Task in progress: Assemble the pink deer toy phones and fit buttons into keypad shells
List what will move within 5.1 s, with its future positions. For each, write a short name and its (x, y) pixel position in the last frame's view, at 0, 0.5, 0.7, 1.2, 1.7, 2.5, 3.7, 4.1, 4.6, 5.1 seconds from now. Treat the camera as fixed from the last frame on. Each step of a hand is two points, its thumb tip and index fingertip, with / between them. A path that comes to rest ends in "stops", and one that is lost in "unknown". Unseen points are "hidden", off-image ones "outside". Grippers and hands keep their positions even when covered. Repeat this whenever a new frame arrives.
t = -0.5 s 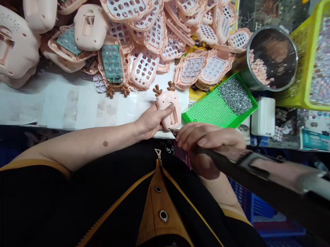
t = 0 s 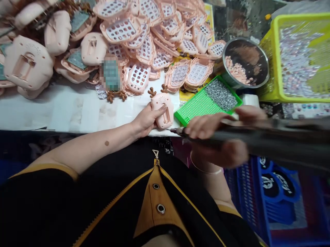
pink deer toy phone: (162, 110) (163, 120) (153, 131) (139, 130) (109, 111) hidden hidden hidden hidden hidden
electric screwdriver: (258, 141) (269, 147) (275, 150) hidden hidden hidden hidden hidden hidden hidden
pink antlered back shell with circuit board: (94, 49) (94, 49) (94, 49) (94, 49) (94, 49) (92, 54) (82, 98) (116, 110) (116, 103) (120, 113)
pink keypad front shell: (177, 75) (177, 75) (177, 75) (177, 75) (177, 75) (177, 75) (177, 75) (175, 74) (158, 88) (136, 110)
left hand: (170, 104)/(164, 102) (163, 128)/(167, 116) (149, 134)/(155, 120) (136, 137)/(139, 124) (91, 114)/(111, 99) (77, 103)/(76, 102) (25, 90)/(90, 79) (90, 98)/(124, 95) (84, 90)/(125, 90) (94, 102)/(127, 101)
right hand: (245, 149)/(263, 121) (188, 146)/(235, 123) (157, 138)/(155, 130) (143, 134)/(142, 124) (111, 126)/(117, 126) (97, 79)/(87, 67) (135, 100)/(139, 100) (175, 71)/(184, 71) (166, 94)/(167, 81) (136, 108)/(137, 111)

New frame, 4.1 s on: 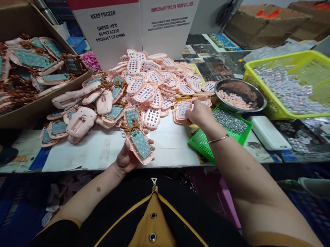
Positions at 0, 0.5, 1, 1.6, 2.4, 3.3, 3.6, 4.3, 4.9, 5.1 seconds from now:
pink antlered back shell with circuit board: (140, 145) (140, 140) (144, 150) (139, 150) (137, 150) (148, 147) (146, 147) (148, 146) stops
pink keypad front shell: (183, 110) (171, 123) (156, 144) (159, 148) (157, 144) (151, 145) (152, 146) (153, 145) stops
left hand: (128, 140)/(147, 133) (125, 136)/(147, 129) (132, 144)/(151, 138) (121, 140)/(145, 136) (141, 141)/(142, 137) (151, 151)/(154, 139) (147, 146)/(148, 152) (153, 150)/(154, 146) (143, 142)/(152, 138) (146, 142)/(154, 140)
right hand: (183, 108)/(190, 107) (179, 128)/(178, 118) (157, 142)/(156, 144) (170, 148)/(153, 145) (158, 152)/(150, 144) (143, 163)/(145, 139) (145, 163)/(150, 134) (147, 162)/(151, 135) (143, 167)/(149, 133) (146, 165)/(151, 133)

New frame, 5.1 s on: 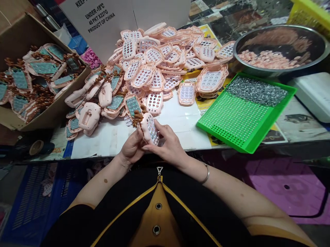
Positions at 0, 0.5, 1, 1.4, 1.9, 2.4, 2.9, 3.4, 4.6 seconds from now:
pink antlered back shell with circuit board: (145, 130) (146, 127) (144, 130) (152, 131) (153, 133) (155, 131) (162, 133) (164, 130) (159, 132)
pink keypad front shell: (151, 129) (151, 126) (149, 129) (157, 131) (156, 134) (156, 133) (162, 135) (165, 133) (158, 130)
left hand: (140, 128)/(153, 126) (139, 127)/(152, 115) (137, 121)/(152, 112) (152, 122)/(156, 117) (155, 125)/(156, 121) (164, 130)/(160, 118) (170, 138)/(168, 124) (168, 139)/(163, 122) (159, 136)/(160, 127)
right hand: (144, 150)/(150, 119) (145, 150)/(148, 118) (141, 151)/(147, 119) (158, 137)/(150, 133) (156, 135)/(159, 141) (160, 135)/(156, 125) (168, 137)/(162, 127) (173, 131)/(171, 120) (163, 133)/(168, 128)

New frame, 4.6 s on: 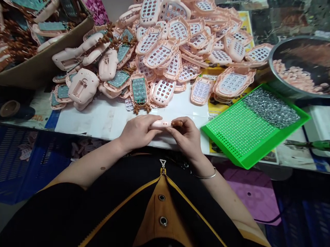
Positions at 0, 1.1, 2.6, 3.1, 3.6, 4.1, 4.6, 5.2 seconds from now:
electric screwdriver: (319, 145) hidden outside outside outside outside outside outside
pink antlered back shell with circuit board: (161, 125) (157, 137) (182, 123) (191, 133) (192, 132) (192, 131) (193, 131) (200, 140)
pink keypad front shell: (161, 123) (158, 131) (182, 125) (191, 135) (192, 133) (192, 133) (193, 133) (200, 139)
left hand: (160, 130)/(163, 120) (151, 136)/(156, 124) (181, 106)/(194, 110) (198, 128)/(199, 122) (200, 131)/(200, 126) (201, 131)/(200, 128) (202, 131)/(200, 129) (206, 150)/(213, 140)
right hand: (166, 128)/(172, 123) (163, 141)/(156, 142) outside (306, 142)/outside outside (277, 133)/(287, 125) (271, 132)/(290, 123) outside

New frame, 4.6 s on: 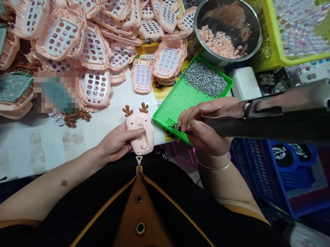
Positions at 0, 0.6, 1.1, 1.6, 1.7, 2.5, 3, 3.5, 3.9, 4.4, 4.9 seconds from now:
electric screwdriver: (263, 117) (279, 133) hidden hidden hidden hidden hidden hidden (273, 153) (275, 121) (272, 140)
pink antlered back shell with circuit board: (140, 132) (142, 145) (152, 166) (147, 172) (146, 168) (136, 154) (134, 153) (131, 154) (134, 155) (133, 130) (132, 129)
pink keypad front shell: (141, 134) (142, 143) (152, 164) (147, 170) (146, 166) (137, 155) (135, 155) (132, 155) (135, 156) (134, 131) (133, 130)
left hand: (147, 130)/(148, 126) (149, 155)/(155, 140) (142, 172)/(166, 157) (151, 182)/(171, 163) (151, 177)/(165, 158) (150, 155)/(147, 146) (148, 153)/(145, 147) (146, 154)/(142, 150) (141, 161)/(149, 148) (141, 127)/(142, 118) (138, 124)/(140, 116)
right hand: (188, 126)/(200, 112) (231, 135)/(252, 122) unknown

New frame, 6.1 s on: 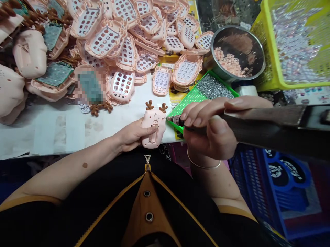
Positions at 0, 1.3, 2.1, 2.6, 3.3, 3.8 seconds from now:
electric screwdriver: (255, 125) (248, 122) (248, 116) (246, 126) (277, 119) hidden
pink antlered back shell with circuit board: (154, 128) (151, 134) (151, 134) (149, 135) (151, 123) (151, 122)
pink keypad front shell: (154, 130) (151, 135) (151, 136) (150, 136) (152, 124) (151, 124)
left hand: (162, 128)/(160, 122) (150, 136)/(162, 134) (160, 135)/(161, 130) (159, 136)/(160, 130) (159, 120)/(158, 113) (157, 117)/(157, 112)
right hand: (207, 122)/(194, 129) (244, 128)/(257, 105) (203, 110)/(206, 113) (171, 136)/(183, 133) (217, 113)/(217, 116) unknown

